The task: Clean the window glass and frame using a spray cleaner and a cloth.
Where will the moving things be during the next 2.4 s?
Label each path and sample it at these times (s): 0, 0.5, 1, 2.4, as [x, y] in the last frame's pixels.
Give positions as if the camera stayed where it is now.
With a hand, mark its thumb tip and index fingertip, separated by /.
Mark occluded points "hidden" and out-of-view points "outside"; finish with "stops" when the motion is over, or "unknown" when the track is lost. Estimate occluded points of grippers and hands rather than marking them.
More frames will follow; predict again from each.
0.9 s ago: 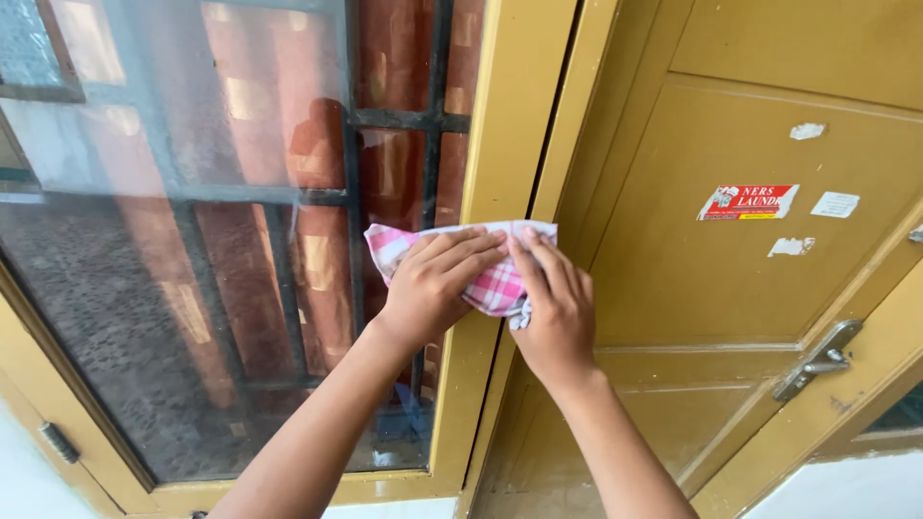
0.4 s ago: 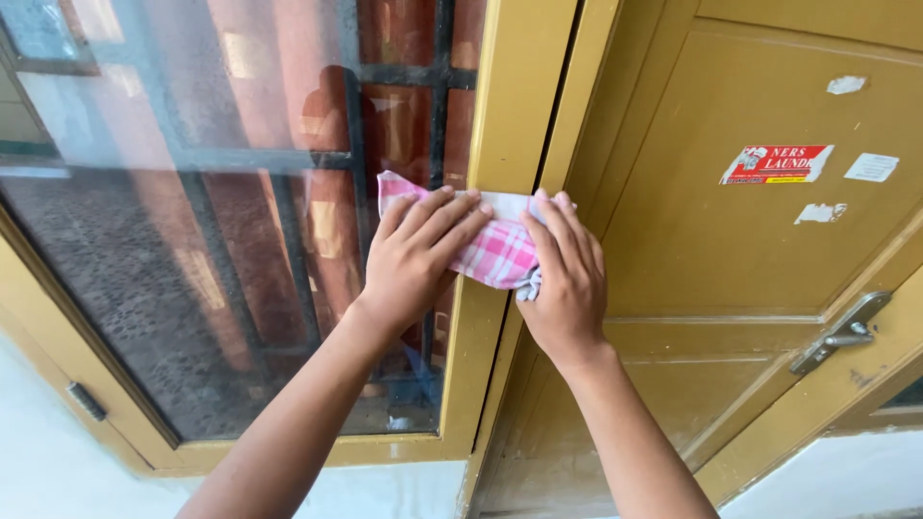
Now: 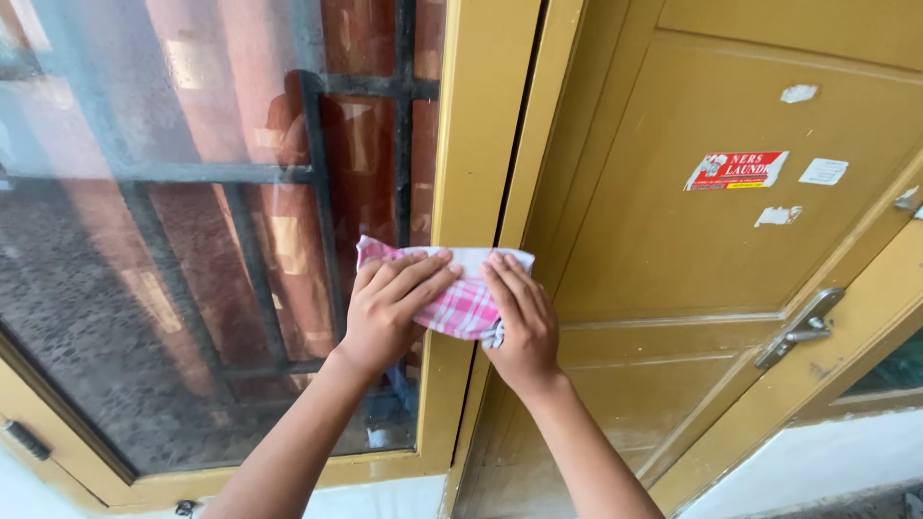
pink and white checkered cloth: [453, 290] [475, 263] [467, 311] [474, 305]
left hand: [429, 295]/[454, 263] [466, 275]/[478, 234] [457, 326]/[470, 289] [484, 315]/[486, 281]
right hand: [470, 305]/[487, 266] [494, 276]/[503, 235] [478, 327]/[489, 291] [492, 308]/[499, 278]

